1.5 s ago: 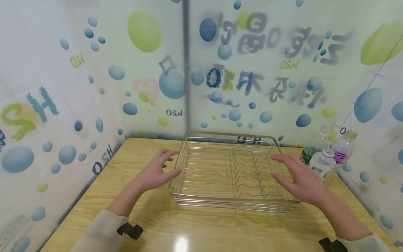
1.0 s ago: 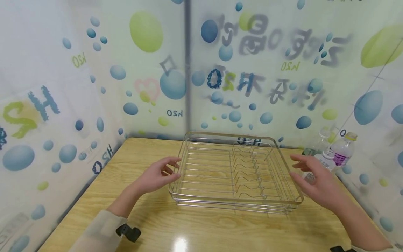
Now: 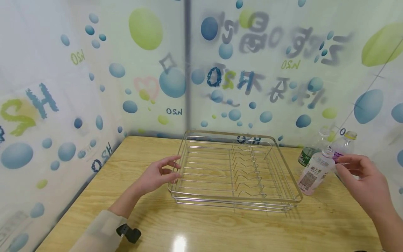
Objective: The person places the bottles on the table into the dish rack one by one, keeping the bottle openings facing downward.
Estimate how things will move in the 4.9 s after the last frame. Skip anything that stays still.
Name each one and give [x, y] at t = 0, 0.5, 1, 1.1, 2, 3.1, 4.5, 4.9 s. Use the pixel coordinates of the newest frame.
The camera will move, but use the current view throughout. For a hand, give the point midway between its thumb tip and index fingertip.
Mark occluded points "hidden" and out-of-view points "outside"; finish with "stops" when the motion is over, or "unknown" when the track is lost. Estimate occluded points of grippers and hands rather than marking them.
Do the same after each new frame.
white and pink labeled tea bottle: [316, 172] [316, 172] [317, 172] [317, 172] [317, 162] [287, 144] [242, 160] [238, 166]
left hand: [177, 166] [176, 166] [176, 165] [176, 165] [176, 165] [176, 165] [190, 160] [215, 162]
right hand: [333, 164] [328, 166] [319, 170] [317, 171] [314, 167] [280, 146] [242, 163] [237, 167]

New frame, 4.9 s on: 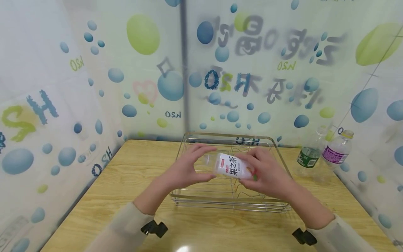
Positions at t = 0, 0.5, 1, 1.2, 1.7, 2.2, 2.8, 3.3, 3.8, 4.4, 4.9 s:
white and pink labeled tea bottle: [232, 166] [229, 169] [226, 166] [225, 165] [227, 160] [229, 155] [225, 150] [225, 150] [226, 151] [231, 153] [231, 151]
left hand: [212, 164] [220, 169] [209, 169] [208, 169] [214, 164] [216, 162] [217, 157] [218, 156] [218, 157] [180, 162] [174, 172]
right hand: [235, 168] [233, 171] [245, 164] [247, 164] [246, 157] [242, 147] [239, 139] [227, 146] [227, 147] [233, 147] [233, 145]

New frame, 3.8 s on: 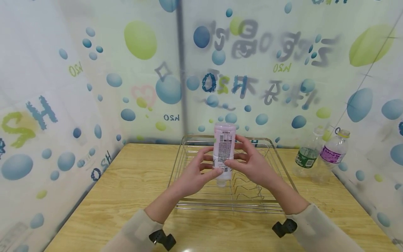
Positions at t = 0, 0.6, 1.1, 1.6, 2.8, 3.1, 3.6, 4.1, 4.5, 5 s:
white and pink labeled tea bottle: [224, 153] [229, 154] [229, 152] [225, 133] [199, 124] [199, 129] [192, 140] [191, 144] stops
left hand: [216, 158] [178, 164] [172, 175] stops
right hand: [225, 148] [231, 149] [231, 146] [228, 128] [200, 119] [200, 124] [193, 135] [191, 139] stops

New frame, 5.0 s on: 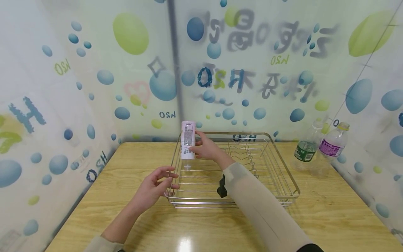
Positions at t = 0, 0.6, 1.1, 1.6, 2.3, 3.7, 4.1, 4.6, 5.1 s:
right hand: [188, 139] [189, 139] [196, 125] [210, 116] [255, 135] [345, 147] [333, 147] [330, 153] [332, 153]

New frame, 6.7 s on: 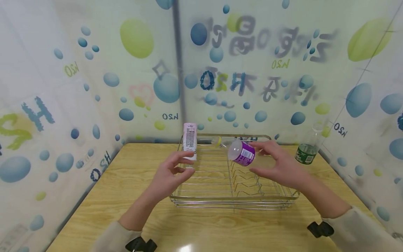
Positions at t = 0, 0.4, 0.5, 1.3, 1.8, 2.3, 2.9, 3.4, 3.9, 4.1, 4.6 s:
clear bottle with purple label: [247, 155] [238, 165] [237, 167] [233, 165] [228, 162] [228, 162] [227, 152] [220, 148] [221, 150] stops
left hand: [190, 162] [207, 162] [212, 163] [208, 169] [204, 169] [215, 166] [217, 161] [214, 155] [215, 155] [215, 155] [206, 156]
right hand: [246, 158] [239, 167] [238, 168] [246, 160] [253, 154] [247, 153] [236, 139] [230, 140] [221, 148] stops

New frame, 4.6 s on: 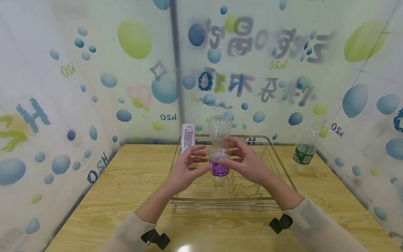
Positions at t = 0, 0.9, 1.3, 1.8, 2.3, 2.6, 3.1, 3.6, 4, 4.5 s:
clear bottle with purple label: [220, 151] [226, 147] [222, 138] [210, 127] [208, 123] [206, 125] [207, 133] [204, 139] stops
left hand: [205, 156] [169, 173] [172, 173] stops
right hand: [218, 150] [224, 144] [221, 135] [208, 122] [206, 120] [205, 122] [206, 129] [203, 135] [202, 137] [202, 139]

